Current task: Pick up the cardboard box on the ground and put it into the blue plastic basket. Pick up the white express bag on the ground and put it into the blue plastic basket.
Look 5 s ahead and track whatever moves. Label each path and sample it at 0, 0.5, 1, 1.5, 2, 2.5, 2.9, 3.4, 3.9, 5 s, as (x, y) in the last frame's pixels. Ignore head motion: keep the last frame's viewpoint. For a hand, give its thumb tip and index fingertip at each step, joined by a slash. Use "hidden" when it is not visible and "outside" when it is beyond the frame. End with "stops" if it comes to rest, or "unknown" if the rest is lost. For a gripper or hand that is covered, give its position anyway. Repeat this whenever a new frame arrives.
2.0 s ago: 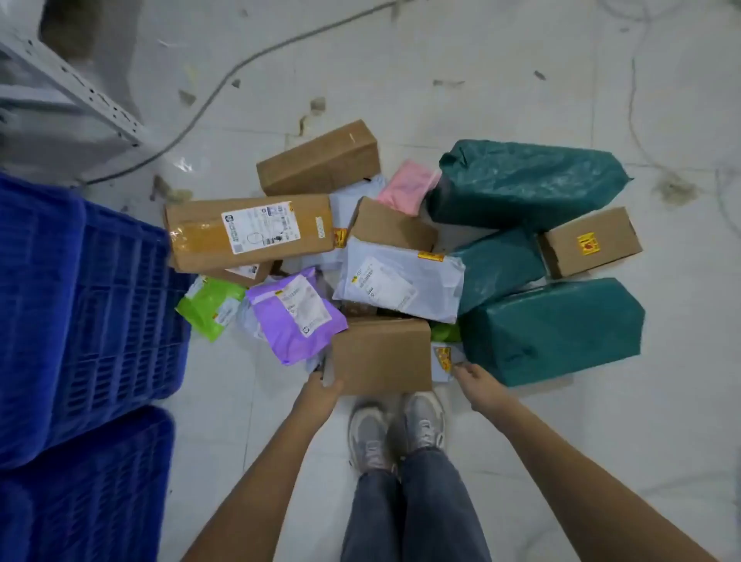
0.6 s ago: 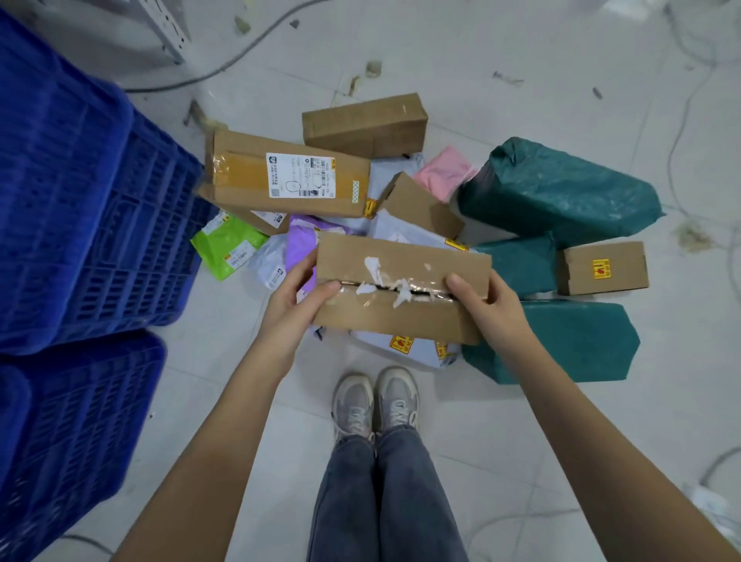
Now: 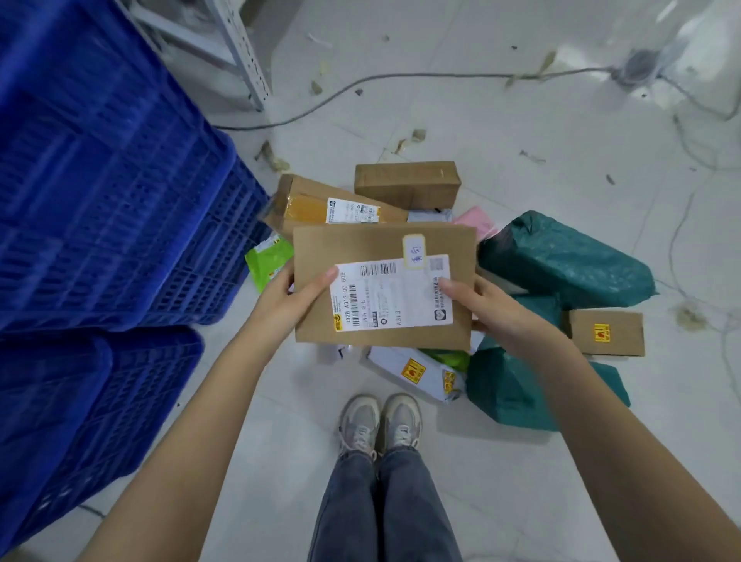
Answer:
flat cardboard box with white label: (384, 286) (216, 127) hidden outside outside outside (22, 246) outside stops
left hand: (333, 267)/(328, 257) (174, 206)/(133, 184) unknown
right hand: (440, 275)/(430, 271) (278, 221)/(315, 242) unknown

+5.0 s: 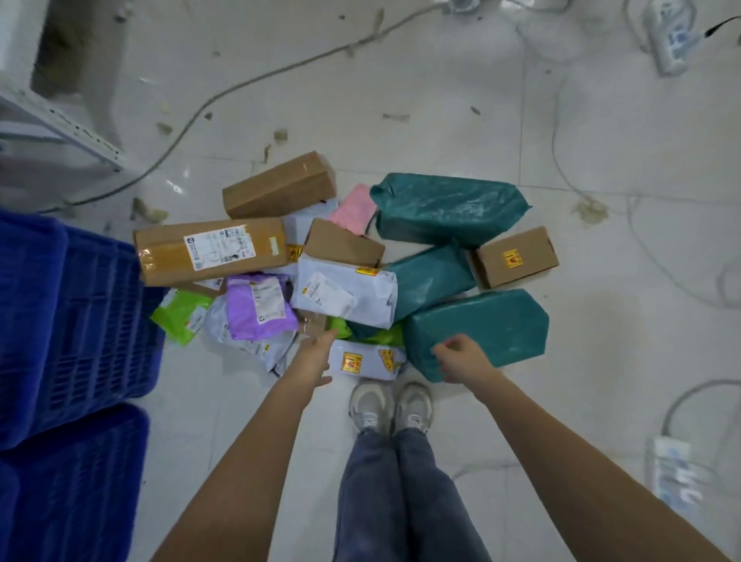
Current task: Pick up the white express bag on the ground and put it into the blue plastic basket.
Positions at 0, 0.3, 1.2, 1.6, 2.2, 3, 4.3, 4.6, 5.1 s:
white express bag: (345, 291) (345, 291) (323, 283) (283, 284) outside hidden outside outside outside
left hand: (335, 323)/(325, 335) (342, 307)/(331, 313) (307, 264)/(332, 275) (268, 306)/(281, 295) outside unknown
right hand: (434, 348)/(439, 351) (386, 309)/(400, 298) (333, 320)/(336, 297) (324, 271)/(321, 279) unknown

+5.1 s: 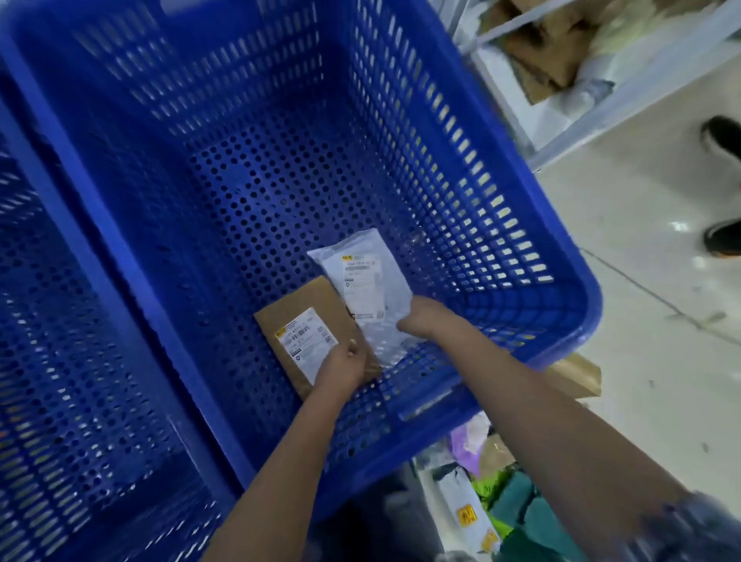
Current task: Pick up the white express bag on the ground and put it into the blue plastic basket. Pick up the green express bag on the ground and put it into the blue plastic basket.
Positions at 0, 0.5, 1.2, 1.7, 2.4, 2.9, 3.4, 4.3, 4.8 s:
green express bag with white label: (513, 498) (513, 498) (513, 498) (513, 498) (530, 492) (538, 502) outside outside outside
left hand: (361, 345)/(369, 356) (426, 399)/(457, 412) outside outside (537, 499)/(525, 486) (570, 521)/(557, 511) outside outside outside
right hand: (402, 322)/(412, 311) (655, 480)/(639, 477) outside outside (601, 541)/(599, 540) (603, 534)/(600, 530) outside outside outside

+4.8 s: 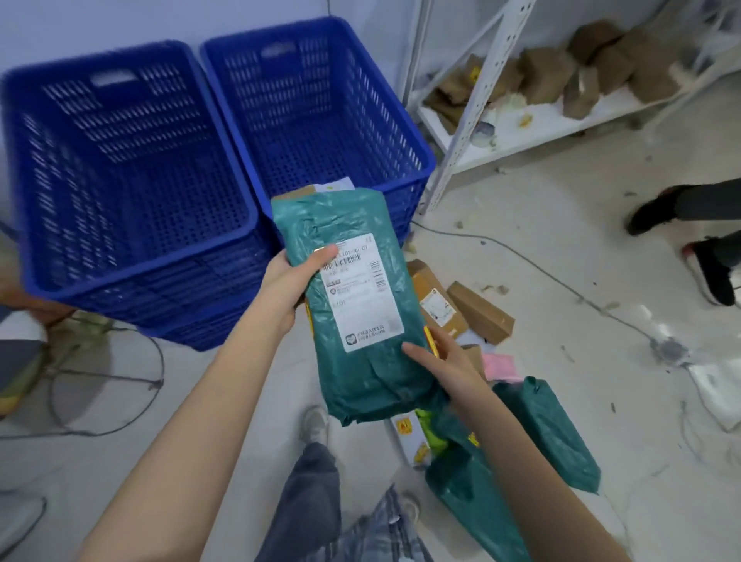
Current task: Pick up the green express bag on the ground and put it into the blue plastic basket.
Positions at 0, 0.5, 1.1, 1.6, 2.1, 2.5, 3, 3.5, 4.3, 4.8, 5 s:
green express bag with white label: (357, 304) (331, 184) (324, 64) (330, 159) (341, 199) (338, 194) (338, 183) stops
left hand: (334, 245)/(325, 241) (277, 177)/(274, 177) (307, 62)/(297, 72) (327, 176)/(322, 182) (335, 211)/(329, 217) (334, 208)/(340, 213) (337, 158)/(342, 161) (377, 223)/(380, 226) (466, 400)/(464, 407) (475, 418)/(472, 421) (459, 430)/(453, 428)
right hand: (401, 342)/(409, 322) (375, 211)/(389, 209) (352, 44)/(359, 50) (346, 160)/(350, 158) (358, 206)/(365, 199) (357, 211)/(369, 216) (409, 147)/(406, 139) (427, 333)/(429, 337) (509, 527)/(510, 536) (537, 512)/(537, 519) (528, 499)/(527, 505)

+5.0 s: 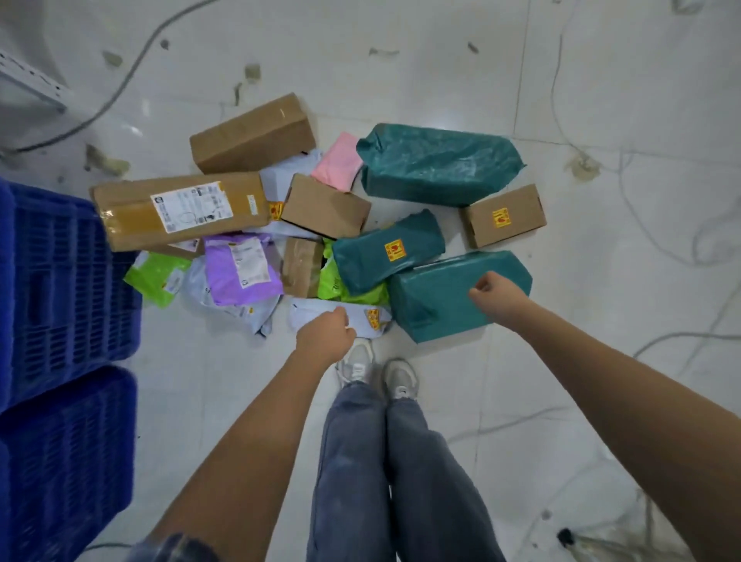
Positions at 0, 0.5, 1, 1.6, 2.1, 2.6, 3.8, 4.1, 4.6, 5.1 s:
green express bag with fragile stickers: (389, 250) (389, 250) (383, 248) (381, 265) (253, 325) outside outside outside outside outside
left hand: (344, 321)/(341, 321) (342, 267)/(327, 270) (348, 249)/(351, 251) (275, 251)/(306, 256) (277, 428)/(207, 370) outside outside outside outside outside
right hand: (468, 289)/(474, 292) (433, 227)/(439, 225) (419, 212)/(426, 218) (450, 247)/(450, 249) (366, 477)/(352, 378) outside outside outside outside outside

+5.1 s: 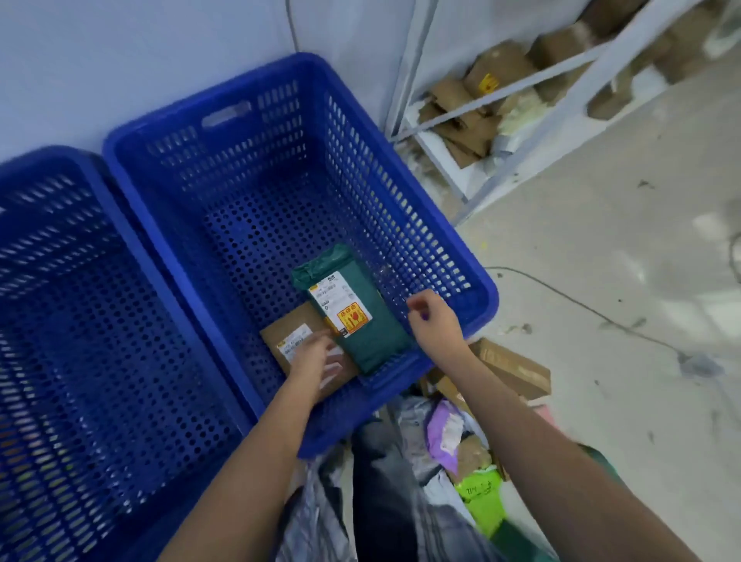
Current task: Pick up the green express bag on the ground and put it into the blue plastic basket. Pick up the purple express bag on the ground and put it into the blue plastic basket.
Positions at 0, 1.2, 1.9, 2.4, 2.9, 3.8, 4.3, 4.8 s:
purple express bag: (448, 435) (448, 435) (448, 435) (447, 442) (494, 473) (367, 537) (253, 368) (256, 246)
left hand: (331, 343)/(332, 335) outside (441, 447)/(417, 438) (439, 451)/(437, 448) (460, 491)/(470, 486) outside/(327, 553) (208, 403)/(196, 376) (218, 274)/(206, 256)
right hand: (412, 313)/(406, 306) outside (469, 489)/(465, 491) (459, 447)/(453, 454) (506, 474)/(503, 461) outside/(426, 513) (344, 375)/(333, 381) (306, 261)/(320, 239)

